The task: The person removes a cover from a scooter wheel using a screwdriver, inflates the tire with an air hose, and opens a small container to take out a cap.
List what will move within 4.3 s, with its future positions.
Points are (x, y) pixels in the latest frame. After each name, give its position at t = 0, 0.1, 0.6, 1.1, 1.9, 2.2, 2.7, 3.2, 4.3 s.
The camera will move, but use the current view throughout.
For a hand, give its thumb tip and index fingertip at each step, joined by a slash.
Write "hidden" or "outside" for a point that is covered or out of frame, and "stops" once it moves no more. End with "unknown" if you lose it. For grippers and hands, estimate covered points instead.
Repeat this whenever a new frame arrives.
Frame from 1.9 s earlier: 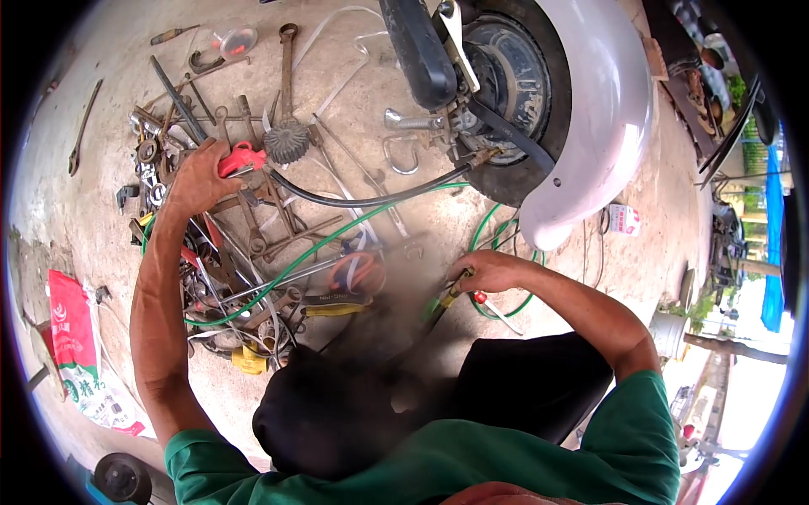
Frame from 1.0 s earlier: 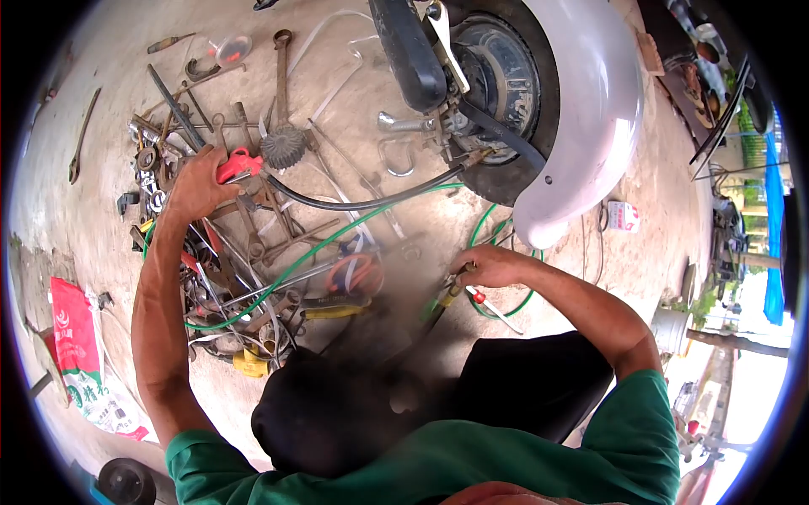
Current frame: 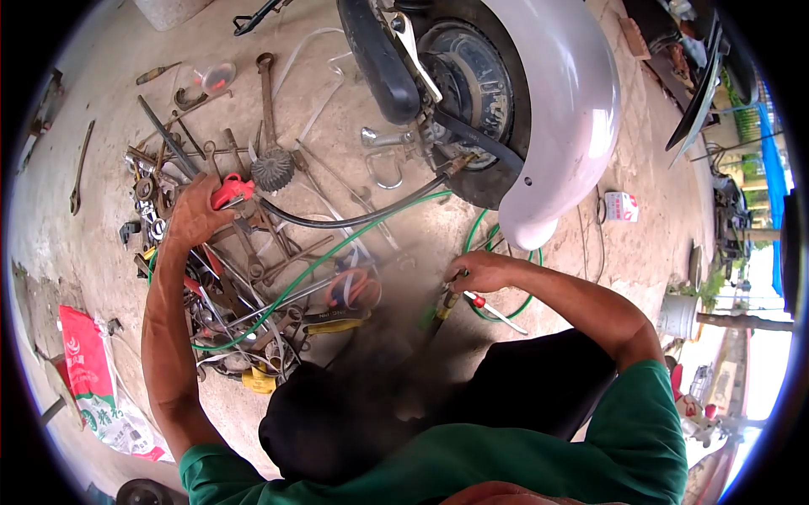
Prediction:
red tire inflator gun with air hose: (233, 191) (232, 191) (233, 190) (232, 190) (233, 190) (233, 191) (235, 194) (221, 216) (221, 216)

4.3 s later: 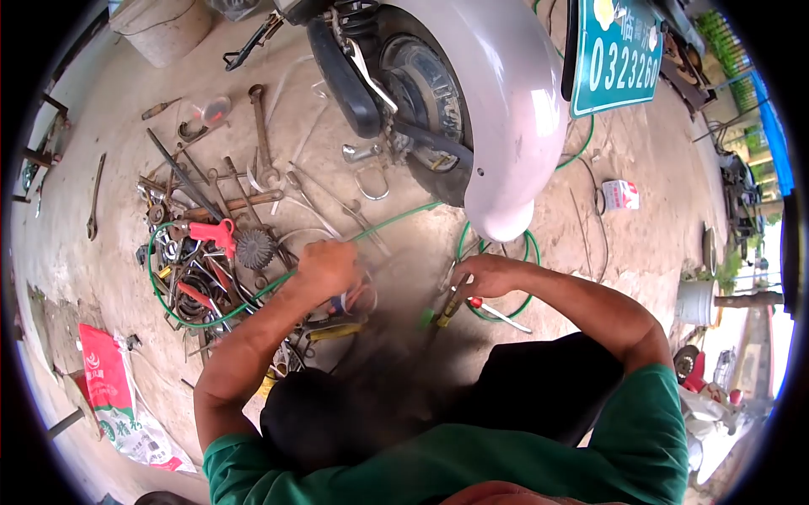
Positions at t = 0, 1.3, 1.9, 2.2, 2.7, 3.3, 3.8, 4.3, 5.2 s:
scooter rear wheel: (422, 104) (418, 97) (403, 100) (453, 101) (433, 99) stops
right hand: (458, 289)/(460, 283) (454, 174)/(416, 183) (445, 164)/(414, 161) (487, 188)/(444, 204) (469, 165)/(431, 180) (471, 215)/(477, 190) (468, 265)/(463, 255) (479, 305)/(476, 293) (434, 243)/(427, 222)

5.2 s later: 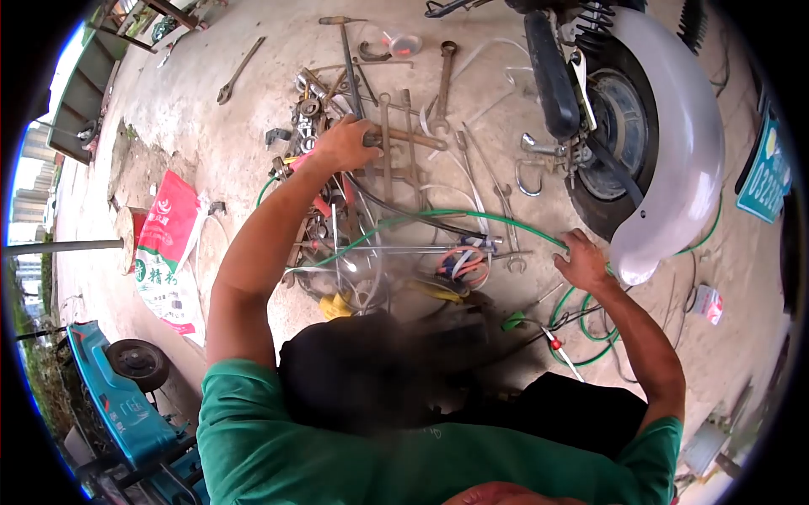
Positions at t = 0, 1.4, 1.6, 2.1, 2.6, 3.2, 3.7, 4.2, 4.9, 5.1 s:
small clear plastic jar: (403, 45) (409, 42) (430, 88) (496, 226) (507, 219) (492, 221) (480, 215) (482, 215) (493, 216) (495, 220)
translucent round jar lid: (406, 43) (410, 35) (421, 89) (487, 219) (501, 212) (480, 216) (478, 208) (454, 206) (461, 198) hidden
left hand: (377, 150)/(370, 124) (424, 37)/(406, 28) (431, 72)/(428, 63) (503, 229)/(524, 196) (515, 234)/(516, 180) (495, 240)/(501, 189) (481, 233)/(499, 180) (463, 177)/(461, 197) (463, 205)/(471, 194) (468, 220)/(481, 207)
right hand: (557, 258)/(560, 237) (513, 215)/(517, 204) (513, 215)/(516, 205) (536, 195)/(505, 191) (533, 197)/(504, 194) (514, 196)/(489, 195) (512, 197)/(492, 196) (522, 193)/(503, 192) (522, 193)/(485, 189) (524, 196)/(486, 189)

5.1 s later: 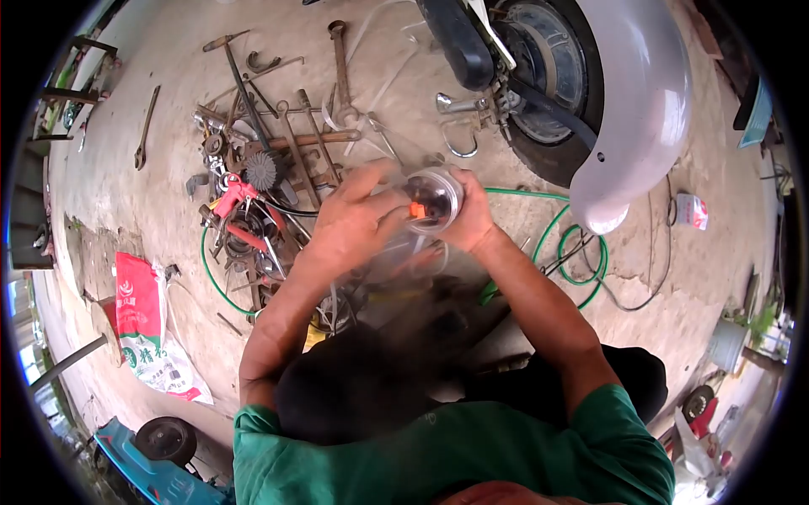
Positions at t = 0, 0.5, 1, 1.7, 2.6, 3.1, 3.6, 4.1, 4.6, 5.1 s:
small clear plastic jar: (432, 199) (434, 205) (432, 205) (427, 209) (453, 181) (431, 183) (439, 184) (405, 198) (403, 196) (394, 199)
translucent round jar lid: hidden hidden hidden hidden (381, 187) (394, 173) (418, 182) (389, 195) (383, 193) (373, 197)
left hand: (396, 216)/(406, 198) (419, 222)/(418, 205) (408, 200)/(413, 188) (407, 217)/(412, 193) (365, 208)/(367, 189) (375, 188)/(371, 177) (405, 214)/(406, 188) (370, 165)/(377, 157) (375, 167)/(383, 155) (359, 161)/(370, 152)
right hand: (455, 165)/(409, 171) (453, 170)/(414, 174) (453, 168)/(412, 174) (443, 174)/(404, 183) (475, 158)/(434, 163) (451, 161)/(422, 158) (450, 162)/(427, 159) (423, 180)/(412, 174) (425, 174)/(406, 172) (413, 185)/(411, 168)

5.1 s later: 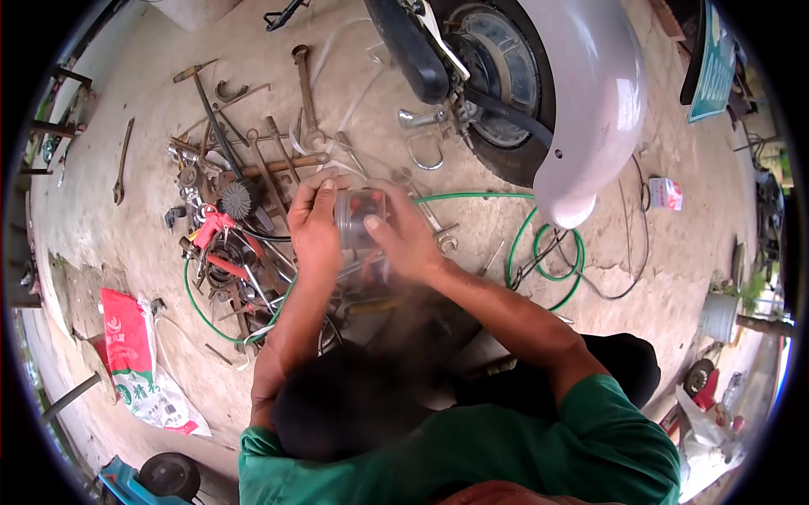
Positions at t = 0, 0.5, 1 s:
small orange cap: hidden (329, 185) (350, 187)
left hand: (327, 184)/(337, 173) (334, 190)/(326, 176) (342, 199)/(348, 181)
right hand: (381, 202)/(379, 185) (364, 216)/(372, 192) (469, 184)/(458, 185)

